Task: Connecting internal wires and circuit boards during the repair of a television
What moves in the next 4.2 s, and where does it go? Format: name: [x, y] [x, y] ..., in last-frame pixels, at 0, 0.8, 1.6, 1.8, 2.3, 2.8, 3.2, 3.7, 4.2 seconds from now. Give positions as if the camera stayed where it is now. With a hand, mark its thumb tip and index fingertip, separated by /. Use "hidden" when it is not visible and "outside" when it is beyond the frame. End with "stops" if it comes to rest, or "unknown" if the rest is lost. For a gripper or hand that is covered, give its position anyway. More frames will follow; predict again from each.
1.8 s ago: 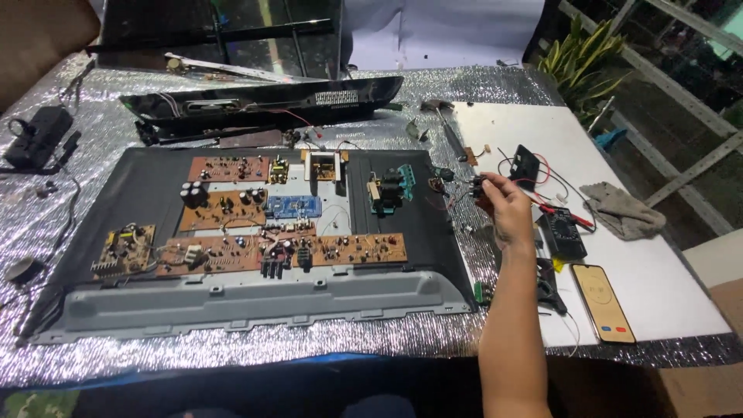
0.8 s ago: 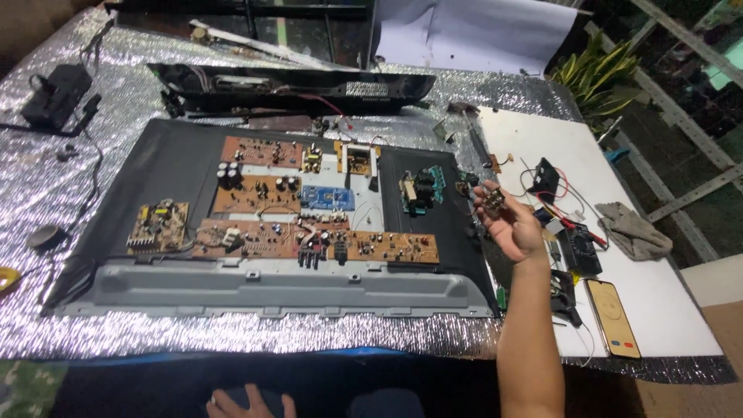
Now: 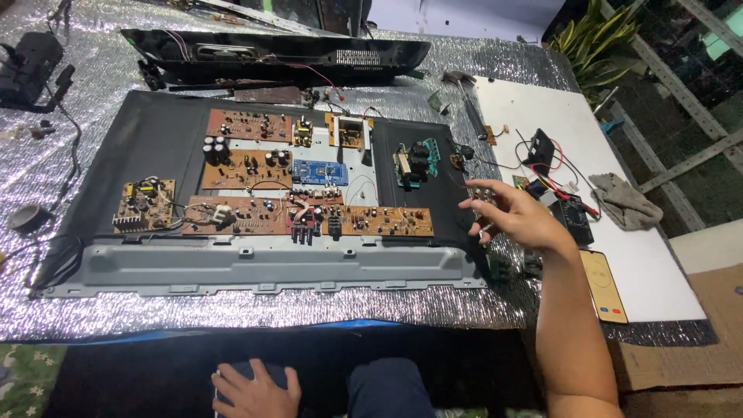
small audio jack connector board: [482, 204] [456, 196] [461, 202] [453, 220] [452, 231] [447, 232] stops
right hand: [477, 204]/[466, 186] [449, 202]/[444, 183] [468, 206]/[466, 196] [468, 219]/[461, 212] [458, 223]/[457, 219] [453, 235]/[455, 226] [450, 232]/[448, 227] [451, 231]/[448, 228] [456, 228]/[446, 223]

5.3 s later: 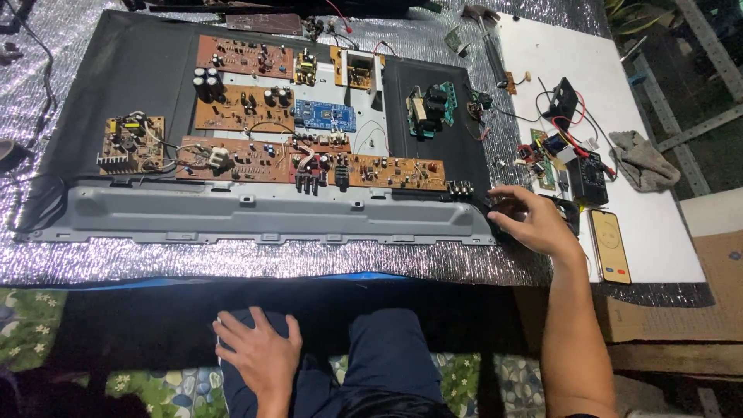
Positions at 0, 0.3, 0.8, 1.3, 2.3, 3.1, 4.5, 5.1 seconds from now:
small blue component with thin wire: hidden [491, 207] [508, 190] [514, 152] [522, 178] [452, 160] [442, 160] [447, 170]
left hand: [286, 321]/[252, 317] [286, 321]/[252, 316] [286, 321]/[251, 316] [285, 321]/[251, 318] [285, 323]/[256, 309] [396, 269]/[385, 242] [355, 294]/[357, 275] [356, 296]/[358, 275]
right hand: [493, 220]/[492, 193] [494, 217]/[493, 202] [516, 197]/[510, 187] [522, 163]/[520, 145] [533, 193]/[533, 176] [458, 158]/[456, 144] [452, 165]/[448, 158] [463, 190]/[453, 171]

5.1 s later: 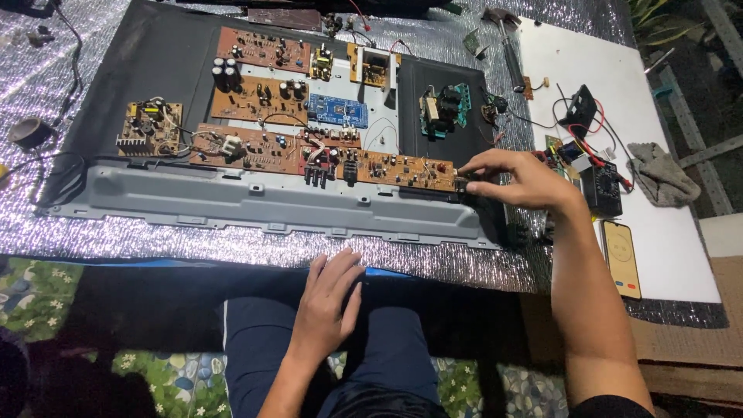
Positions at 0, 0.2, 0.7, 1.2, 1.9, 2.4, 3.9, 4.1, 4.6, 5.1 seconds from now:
left hand: [358, 289]/[362, 268] [358, 289]/[362, 269] [358, 290]/[362, 269] [357, 292]/[363, 268] [358, 293]/[363, 269] [291, 328]/[296, 314] [262, 313]/[215, 311] stops
right hand: [472, 192]/[463, 173] [472, 206]/[466, 181] [472, 199]/[466, 183] [474, 201]/[470, 177] [479, 197]/[476, 182] [553, 177]/[561, 154] [549, 235]/[558, 211] [537, 240]/[547, 214] [510, 255]/[511, 245] [523, 258]/[523, 249]

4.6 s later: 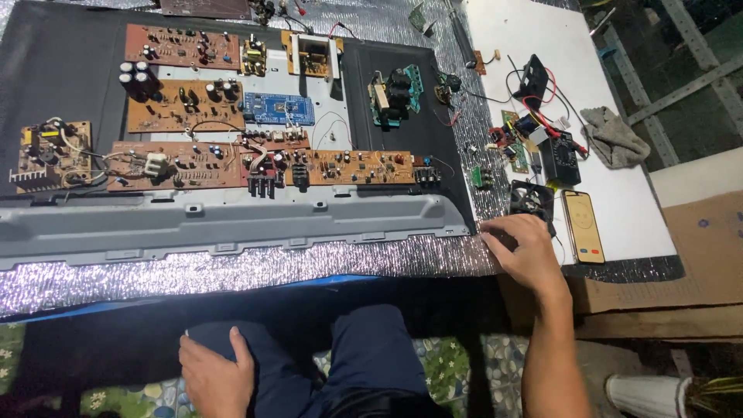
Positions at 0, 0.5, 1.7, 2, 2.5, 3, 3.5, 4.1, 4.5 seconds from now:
black cooling fan with white wire: [532, 203] [532, 203] [524, 203] [527, 177] outside outside outside [35, 31] [34, 37]
left hand: [233, 333]/[182, 339] [233, 332]/[181, 340] [233, 333]/[179, 341] [231, 331]/[176, 342] [224, 335]/[169, 346] [225, 331]/[169, 346] [228, 317]/[175, 328] stops
right hand: [485, 239]/[485, 228] [497, 241]/[497, 232] [525, 229]/[532, 184] [512, 207]/[538, 156] [454, 58]/outside outside outside [45, 59]/outside outside

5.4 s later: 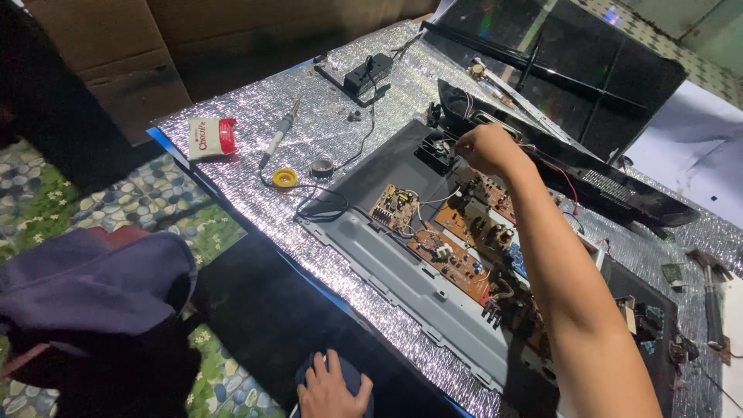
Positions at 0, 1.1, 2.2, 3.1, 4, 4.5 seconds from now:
black cooling fan with white wire: [438, 152] [463, 124] outside outside [493, 178] [441, 136]
left hand: [364, 379]/[329, 354] [333, 368]/[322, 347] outside outside/[366, 396] [326, 408]/[321, 413] [367, 395]/[326, 359]
right hand: [464, 153]/[458, 149] [491, 107]/[490, 107] outside outside [535, 180]/[530, 164] [466, 135]/[465, 126]

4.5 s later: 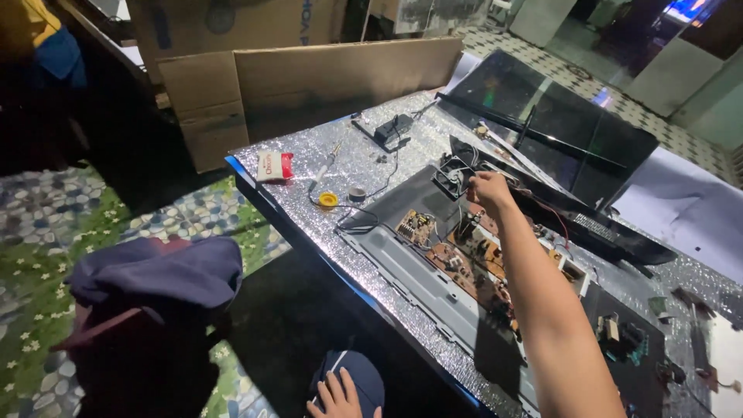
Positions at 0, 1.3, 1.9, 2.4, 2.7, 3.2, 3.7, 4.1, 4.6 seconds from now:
right hand: [472, 179]/[472, 173] [458, 210]/[464, 210] [457, 215]/[463, 217] [461, 190]/[462, 199] [468, 191]/[468, 189] [476, 196]/[472, 193] [478, 204]/[476, 199] [478, 206]/[477, 201] [482, 209]/[486, 203]

